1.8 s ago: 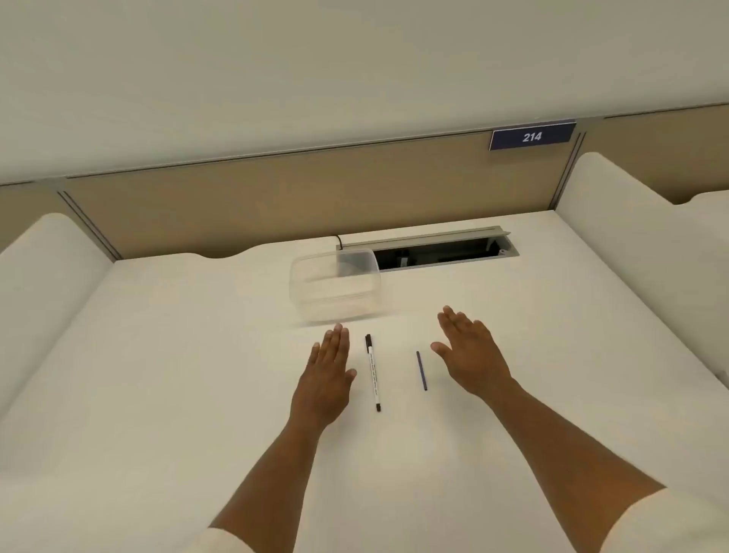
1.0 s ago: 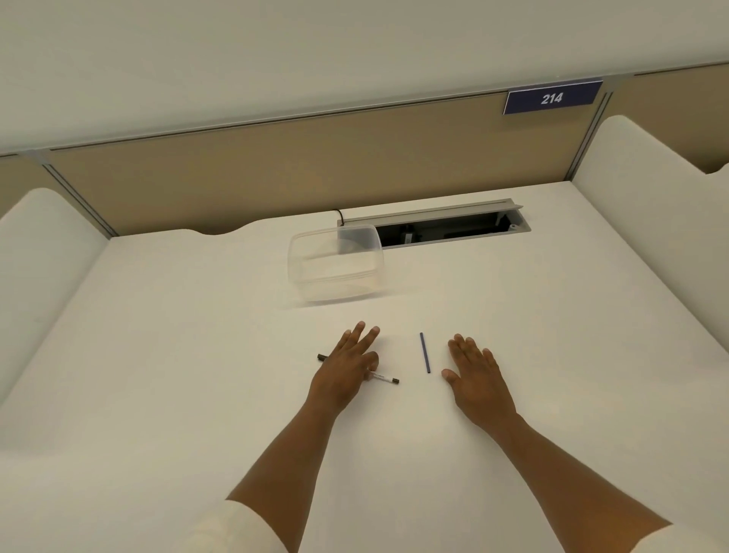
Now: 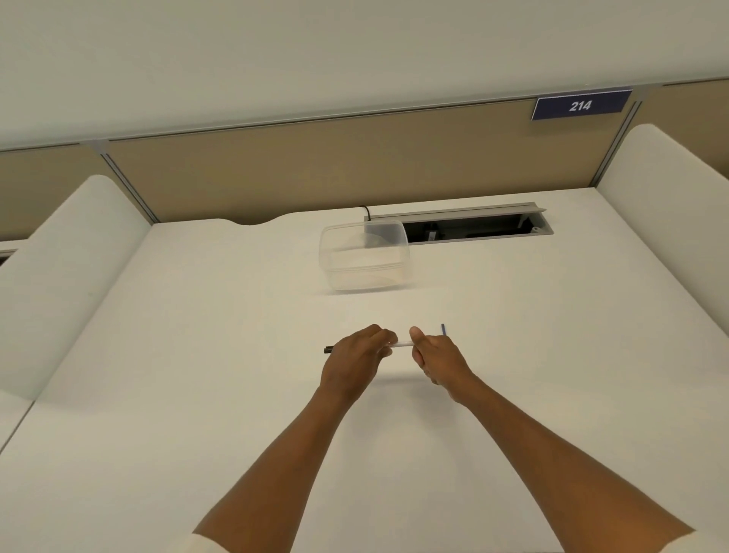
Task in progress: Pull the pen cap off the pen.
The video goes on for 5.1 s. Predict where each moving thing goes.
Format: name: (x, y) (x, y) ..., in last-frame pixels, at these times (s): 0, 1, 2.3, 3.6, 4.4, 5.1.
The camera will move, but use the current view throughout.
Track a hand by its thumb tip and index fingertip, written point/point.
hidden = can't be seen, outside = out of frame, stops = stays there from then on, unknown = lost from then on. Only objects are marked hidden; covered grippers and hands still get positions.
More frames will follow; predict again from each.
white pen with black cap: (374, 347) (365, 327) (374, 318) stops
short black pen end cap: (416, 340) (406, 323) hidden (414, 314) (415, 311) hidden
left hand: (385, 350)/(391, 342) (379, 326)/(384, 329) (386, 317)/(392, 317) stops
right hand: (412, 327)/(422, 361) (413, 303)/(411, 339) (410, 312)/(415, 324) (411, 309)/(414, 328) (411, 305)/(414, 325) (412, 312)/(415, 325)

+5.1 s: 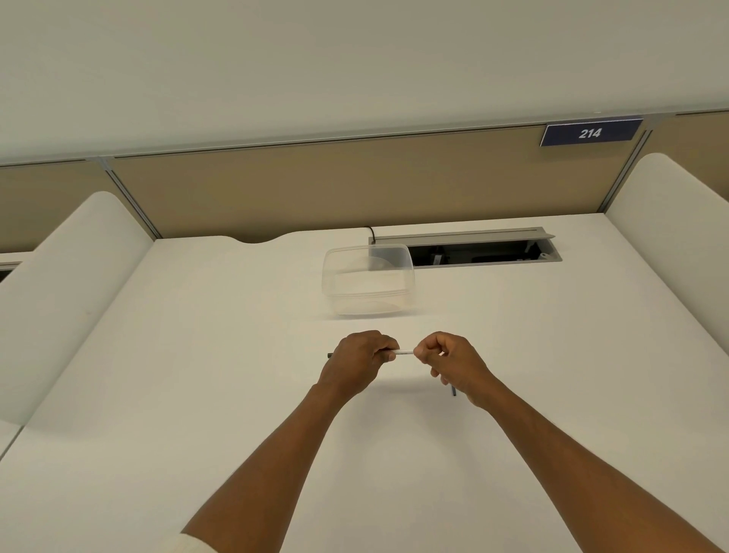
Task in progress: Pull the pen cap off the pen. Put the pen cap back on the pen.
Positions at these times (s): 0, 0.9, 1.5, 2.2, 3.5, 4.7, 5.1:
white pen with black cap: (376, 353) (376, 357) (375, 354) (373, 352) (351, 355) (365, 354) (369, 355)
left hand: (390, 350)/(397, 351) (391, 353)/(396, 354) (385, 348)/(393, 353) (401, 346)/(396, 361) (370, 360)/(376, 361) (372, 364)/(385, 365) (366, 356)/(374, 331)
right hand: (417, 346)/(420, 359) (417, 345)/(418, 367) (413, 344)/(417, 367) (414, 343)/(417, 358) (428, 364)/(434, 369) (384, 360)/(392, 372) (394, 365)/(388, 366)

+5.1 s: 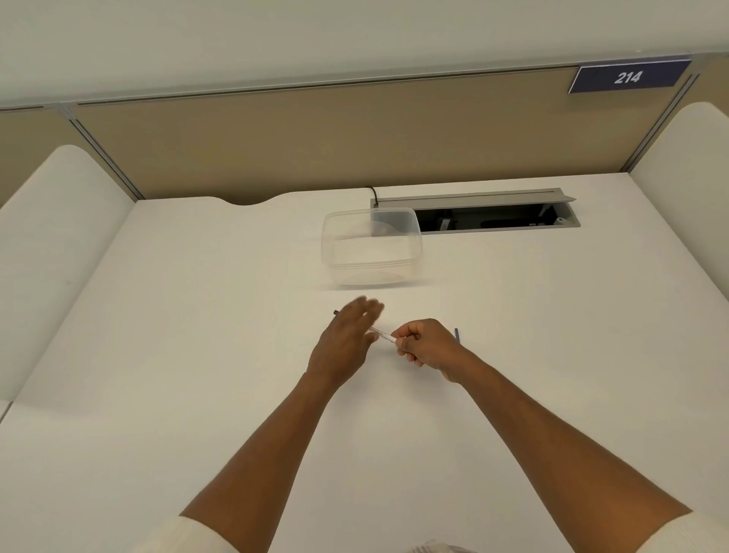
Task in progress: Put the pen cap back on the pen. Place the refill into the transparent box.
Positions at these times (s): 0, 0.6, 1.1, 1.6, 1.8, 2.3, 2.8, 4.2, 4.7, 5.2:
white pen with black cap: (374, 331) (388, 269) (429, 288) (398, 323) (401, 321) (400, 319) (415, 323) (413, 329) (404, 342) (405, 344)
dark navy refill: hidden hidden hidden hidden hidden hidden (394, 350) (376, 346) stops
left hand: (370, 332)/(379, 305) (361, 359)/(343, 324) (366, 364)/(345, 325) (367, 367)/(345, 325) (367, 366)/(345, 324) (367, 367)/(345, 325) (384, 359)/(383, 338) (369, 366)/(370, 367) stops
right hand: (400, 342)/(394, 342) (414, 303)/(409, 300) (400, 325)/(399, 321) (403, 344)/(401, 346) (403, 345)/(402, 347) (400, 343)/(400, 346) (400, 348)/(395, 346) (420, 376)/(419, 380) (412, 380)/(418, 381) (406, 381)/(419, 380)

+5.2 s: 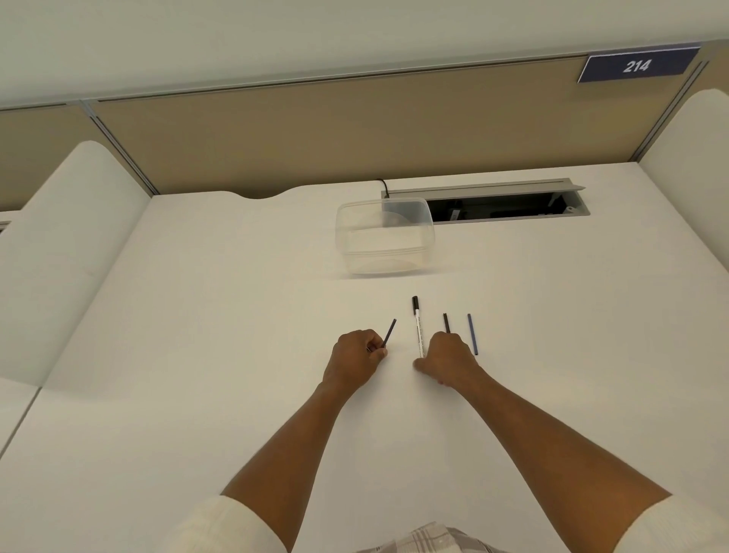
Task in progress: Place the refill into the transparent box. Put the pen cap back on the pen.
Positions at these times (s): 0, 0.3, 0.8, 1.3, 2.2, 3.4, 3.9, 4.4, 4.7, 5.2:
dark navy refill: (390, 333) (389, 333) (398, 341) (408, 324) (392, 230) (382, 247) stops
left hand: (382, 351)/(383, 352) (382, 352)/(382, 353) (386, 351)/(387, 349) (387, 342)/(387, 323) (387, 327)/(371, 296) (385, 323)/(363, 295) (385, 323)/(363, 295) (386, 324)/(363, 296) (387, 328)/(367, 298) (391, 365)/(375, 329)
right hand: (421, 364)/(434, 362) (413, 362)/(432, 362) (408, 336)/(410, 337) (426, 317)/(420, 316) (410, 228)/(404, 226) (404, 245)/(398, 239) (402, 244)/(398, 238) (400, 217)/(394, 222) (437, 217)/(428, 209) (495, 306)/(491, 290)

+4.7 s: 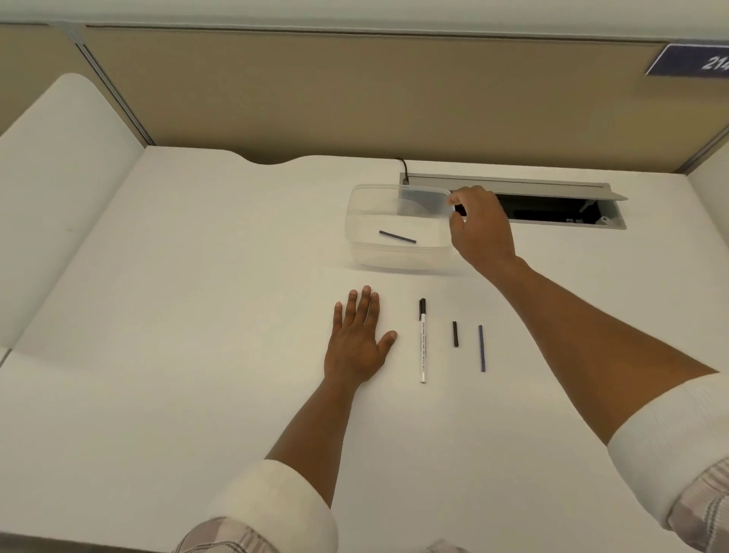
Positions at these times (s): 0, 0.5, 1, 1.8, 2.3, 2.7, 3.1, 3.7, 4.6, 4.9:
white pen with black cap: (423, 341) (423, 341) (423, 341) (422, 341) (415, 344) (398, 355) (395, 357) (395, 360) stops
blue refill: (482, 348) (482, 348) (482, 348) (482, 348) (482, 348) (482, 348) (476, 345) (484, 352) (456, 381) (457, 383)
left hand: (391, 331)/(372, 295) (391, 373)/(378, 331) (382, 388)/(369, 346) (400, 369)/(433, 346) (412, 364)/(421, 353) (410, 362)/(412, 359) (411, 364)/(411, 359) (414, 360)/(410, 359) (409, 365)/(408, 368) (410, 368)/(409, 369)
right hand: (463, 217)/(455, 206) (513, 324)/(510, 305) (513, 377)/(515, 354) (508, 378)/(512, 353) (511, 378)/(511, 359) (503, 359)/(506, 352) (487, 354)/(488, 355) (506, 360)/(502, 355) (476, 384)/(473, 389) (480, 386)/(474, 390)

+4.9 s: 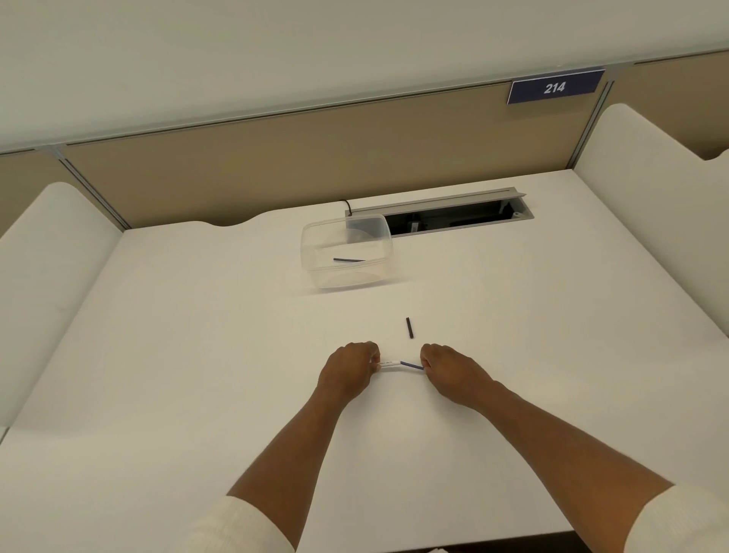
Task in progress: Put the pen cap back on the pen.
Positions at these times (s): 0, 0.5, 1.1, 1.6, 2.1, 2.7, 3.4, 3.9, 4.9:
white pen with black cap: (364, 365) (364, 364) (358, 347) (348, 340) (347, 345) stops
short black pen end cap: (410, 328) (410, 328) (410, 328) (410, 328) (410, 324) (409, 330) (389, 335) stops
blue refill: (416, 366) (412, 365) (401, 335) hidden hidden hidden hidden hidden hidden
left hand: (373, 362)/(373, 363) (377, 360)/(376, 362) (366, 343)/(363, 344) (356, 334)/(351, 334) (353, 340)/(351, 338) (353, 340)/(350, 339) (351, 343)/(351, 343) stops
right hand: (434, 363)/(430, 367) (420, 361)/(413, 363) (420, 337)/(421, 341) (421, 336)/(423, 337) (412, 330)/(420, 330) (426, 331)/(420, 332) (404, 335)/(397, 335) stops

